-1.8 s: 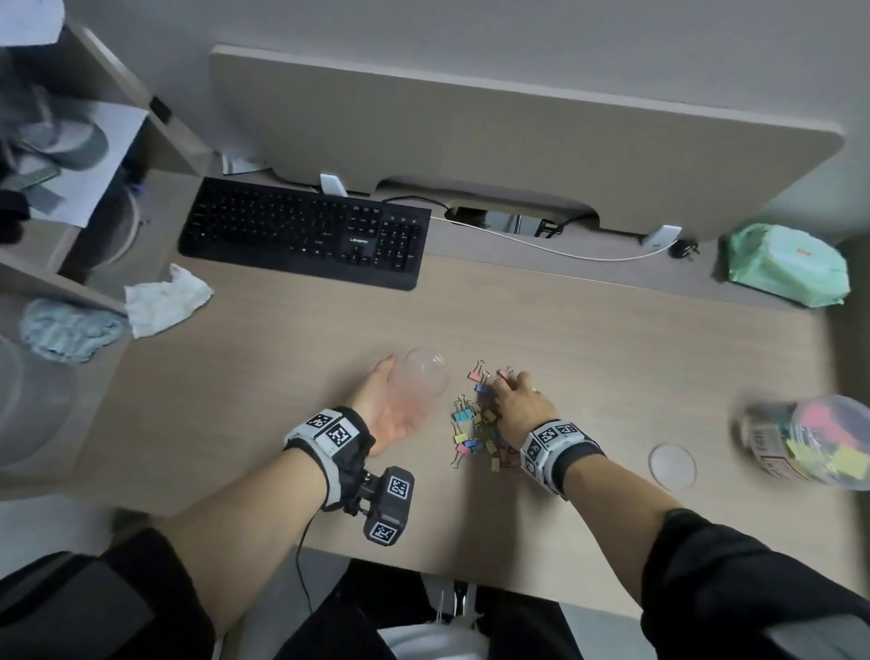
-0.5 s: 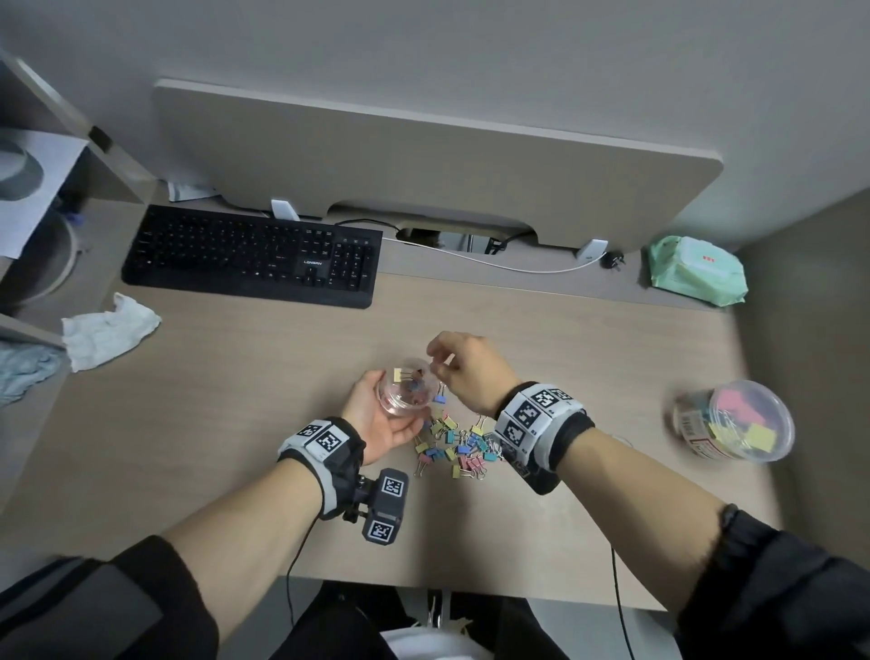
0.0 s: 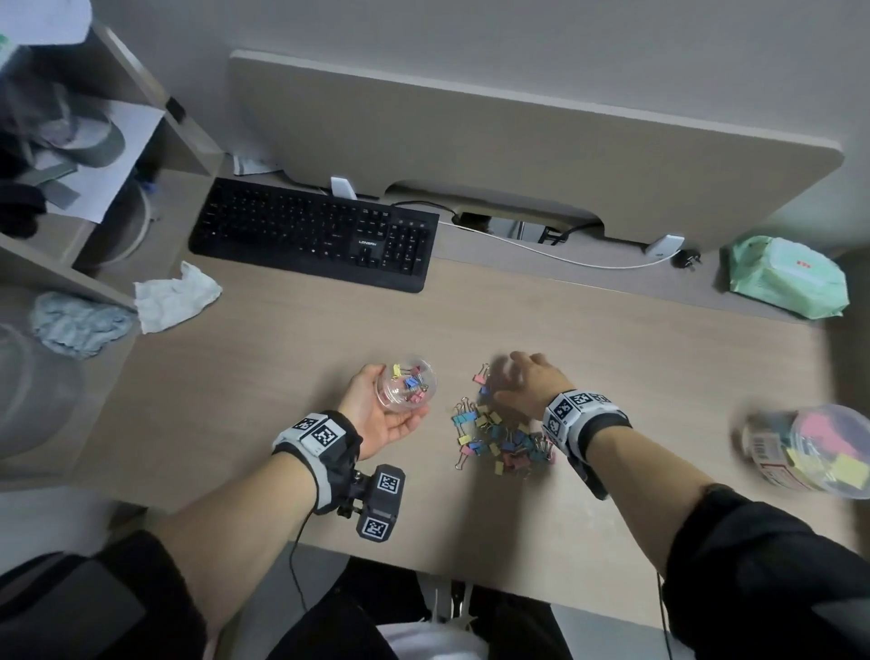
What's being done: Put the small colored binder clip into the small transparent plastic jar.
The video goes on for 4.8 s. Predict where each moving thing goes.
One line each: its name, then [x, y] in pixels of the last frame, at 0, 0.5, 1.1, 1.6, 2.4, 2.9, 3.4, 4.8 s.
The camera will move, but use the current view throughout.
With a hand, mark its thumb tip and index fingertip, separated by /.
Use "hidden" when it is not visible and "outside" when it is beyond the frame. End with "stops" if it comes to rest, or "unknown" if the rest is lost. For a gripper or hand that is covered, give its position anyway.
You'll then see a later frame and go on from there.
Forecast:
small transparent plastic jar: [405, 385] [392, 389] [405, 398] [440, 393] [432, 397] [421, 403] [428, 406] [408, 388]
bunch of small colored binder clips: [495, 434] [462, 429] [494, 448] [494, 448] [496, 442] [482, 435] stops
left hand: [385, 368]/[418, 385] [371, 373]/[403, 388] [387, 381]/[414, 399] [425, 375]/[451, 391] [412, 381]/[444, 402] [402, 386]/[432, 405] [409, 388]/[439, 407] [387, 373]/[422, 391]
right hand: [496, 397]/[511, 364] [465, 430]/[463, 396] [510, 405]/[498, 403] [465, 382]/[460, 377] [515, 480]/[534, 419] [520, 445]/[511, 415] [526, 427]/[518, 425] [501, 408]/[526, 385]

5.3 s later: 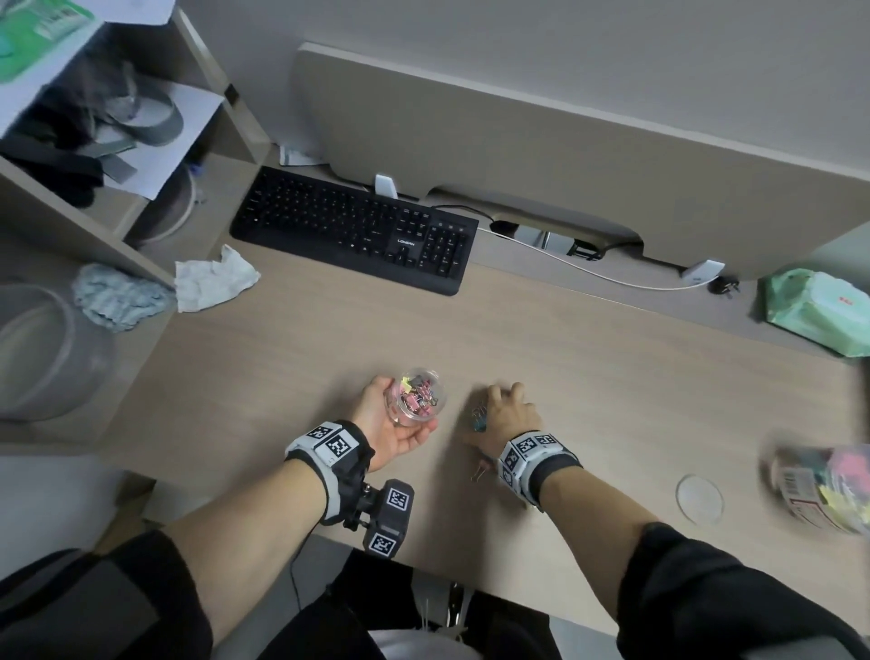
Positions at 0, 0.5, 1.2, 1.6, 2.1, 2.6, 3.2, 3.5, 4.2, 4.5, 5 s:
small transparent plastic jar: [415, 397] [412, 403] [462, 404] [466, 399] [458, 391] [451, 417] [444, 421] [445, 422] [465, 410] [473, 400] [461, 387]
bunch of small colored binder clips: [480, 429] [486, 454] [522, 470] [522, 470] [522, 470] [518, 464] stops
left hand: [395, 382]/[427, 400] [392, 387]/[423, 405] [451, 388]/[476, 406] [456, 381]/[483, 400] [434, 376]/[469, 398] [431, 397]/[462, 421] [426, 404]/[453, 424] [428, 405]/[454, 426] [451, 393]/[480, 411] [455, 384]/[489, 404] [442, 372]/[477, 389]
right hand: [466, 435]/[495, 396] [502, 429]/[503, 408] [500, 398]/[499, 386] [487, 399]/[478, 384] [544, 393]/[529, 386] [533, 507]/[531, 433] [533, 456]/[519, 440] [542, 451]/[530, 441] [499, 396]/[494, 392] [493, 384]/[481, 378] [499, 375]/[474, 374]

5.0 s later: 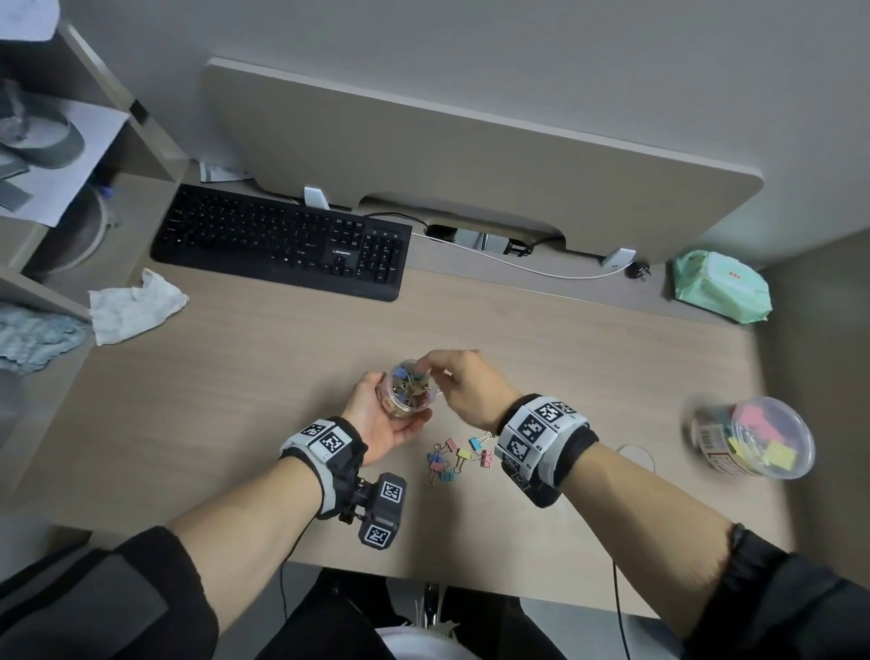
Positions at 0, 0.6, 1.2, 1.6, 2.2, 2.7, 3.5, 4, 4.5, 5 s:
small transparent plastic jar: [406, 389] [383, 401] [372, 421] [375, 430] [396, 421] [389, 412] [383, 399] [368, 401] [330, 419] [355, 457]
bunch of small colored binder clips: [457, 457] [444, 458] [429, 456] [445, 446] [418, 401] [394, 401] [381, 399] [366, 399] [329, 416] [355, 458]
left hand: [386, 376]/[422, 389] [361, 391]/[395, 404] [350, 410]/[382, 423] [354, 417]/[386, 432] [374, 409]/[407, 423] [374, 398]/[410, 407] [360, 394]/[399, 399] [345, 396]/[382, 403] [305, 413]/[348, 418] [328, 461]/[369, 453]
right hand: [439, 373]/[415, 374] [440, 456]/[474, 420] [442, 448]/[442, 424] [444, 439]/[453, 430] [423, 398]/[424, 402] [407, 389]/[395, 395] [429, 373]/[399, 370] [452, 366]/[424, 365] [433, 414]/[417, 399] [451, 486]/[428, 443]

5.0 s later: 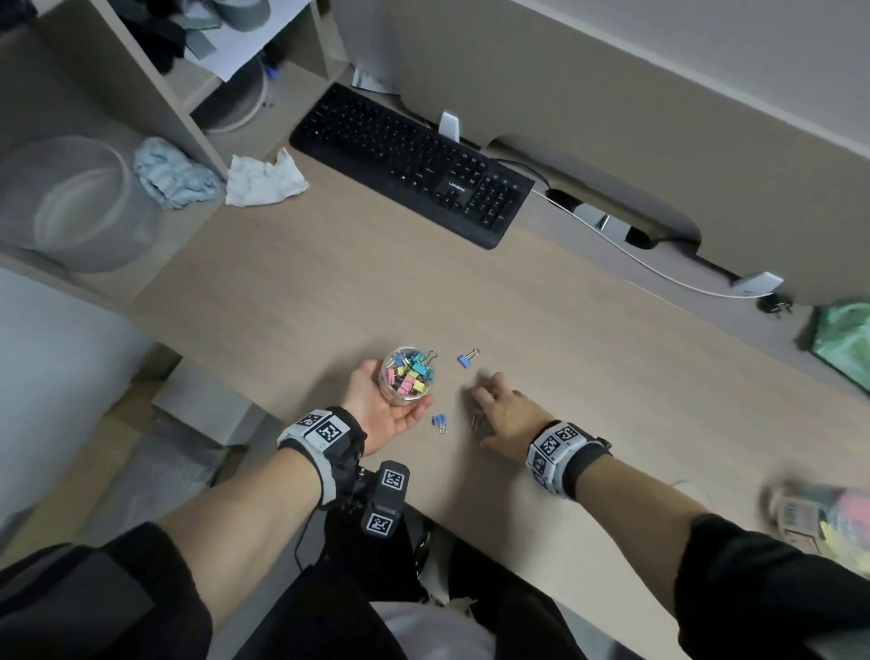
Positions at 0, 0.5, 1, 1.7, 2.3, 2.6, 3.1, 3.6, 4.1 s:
small transparent plastic jar: [406, 376] [401, 381] [409, 366] [439, 338] [442, 315] [438, 311] [437, 312] [388, 323] [368, 351]
bunch of small colored binder clips: [408, 373] [404, 378] [411, 364] [440, 336] [444, 314] [440, 310] [438, 310] [390, 319] [370, 348]
left hand: [382, 368]/[420, 378] [377, 369]/[412, 383] [386, 352]/[419, 368] [426, 321]/[462, 331] [422, 303]/[459, 320] [416, 300]/[454, 317] [414, 299]/[454, 317] [365, 313]/[405, 328] [344, 344]/[383, 352]
right hand: [485, 444]/[476, 396] [482, 404]/[475, 395] [491, 387]/[496, 385] [453, 329]/[446, 318] [481, 300]/[466, 295] [475, 287]/[469, 282] [454, 289]/[472, 288] [473, 343]/[481, 327] [428, 430]/[421, 368]

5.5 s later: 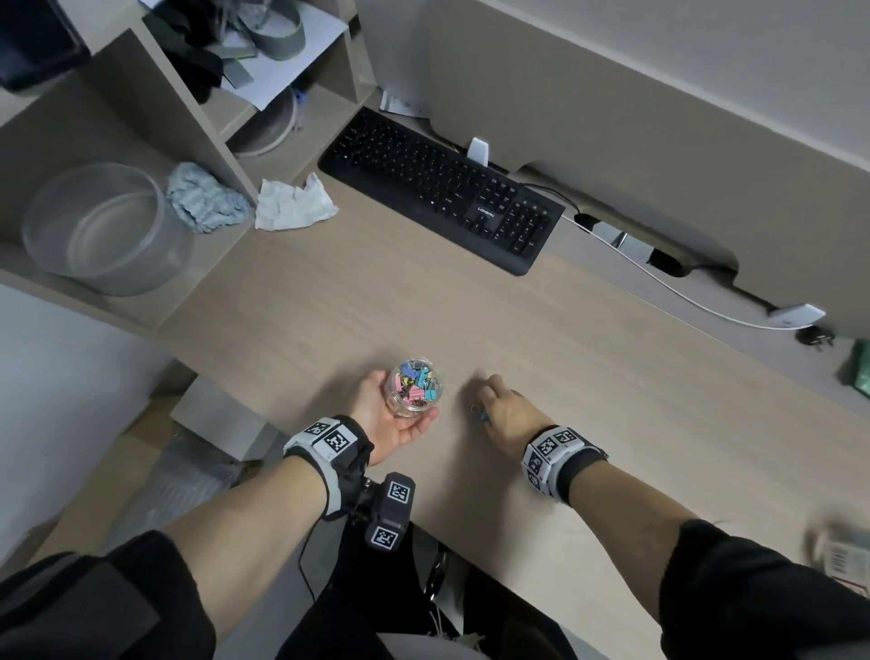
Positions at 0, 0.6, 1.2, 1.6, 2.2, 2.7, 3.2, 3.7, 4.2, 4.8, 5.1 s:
small transparent plastic jar: [413, 388] [419, 387] [483, 359] [507, 330] [517, 326] [519, 328] [522, 331] stops
bunch of small colored binder clips: [415, 385] [421, 384] [485, 357] [507, 329] [517, 324] [519, 326] [523, 330] stops
small teal binder clip: [483, 415] [494, 386] [510, 349] hidden hidden hidden hidden hidden hidden hidden hidden
left hand: [389, 376]/[426, 389] [398, 376]/[433, 390] [465, 344]/[503, 360] [483, 317]/[523, 333] [496, 310]/[534, 328] [499, 313]/[539, 334] [505, 314]/[542, 337] [509, 316]/[548, 336] [510, 319]/[549, 342] [506, 319]/[545, 343] [502, 319]/[547, 346]
right hand: [491, 414]/[486, 404] [508, 406]/[507, 394] [505, 360]/[501, 339] [543, 323]/[537, 304] [535, 320]/[531, 295] [543, 314]/[544, 307] [552, 326]/[548, 322] [548, 324]/[552, 322] [550, 314]/[554, 300] [561, 312]/[554, 311] [559, 309]/[558, 303]

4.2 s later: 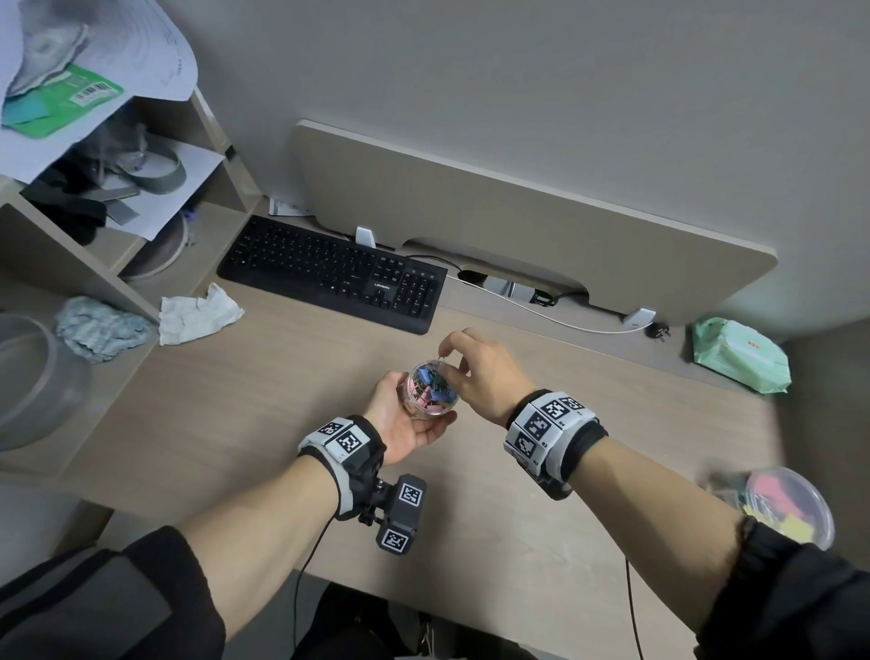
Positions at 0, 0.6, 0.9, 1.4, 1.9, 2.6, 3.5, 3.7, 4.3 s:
small transparent plastic jar: [430, 389] [430, 390] [431, 390] [432, 385] [436, 377] stops
bunch of small colored binder clips: [430, 388] [430, 389] [430, 389] [432, 384] [436, 376] [435, 374] [436, 375] [436, 373] [441, 369]
left hand: [413, 378]/[449, 390] [410, 380]/[446, 392] [407, 380]/[449, 393] [415, 373]/[453, 385] [417, 366]/[452, 381] [417, 362]/[453, 374] [421, 363]/[455, 380] [421, 361]/[455, 379] [421, 362]/[457, 373]
right hand: [440, 369]/[441, 356] [448, 365]/[443, 365] [446, 363]/[445, 358] [453, 362]/[440, 359] [449, 349]/[456, 349] [451, 355]/[454, 337] [459, 352]/[447, 349] [462, 357]/[438, 345] [465, 338]/[454, 330]

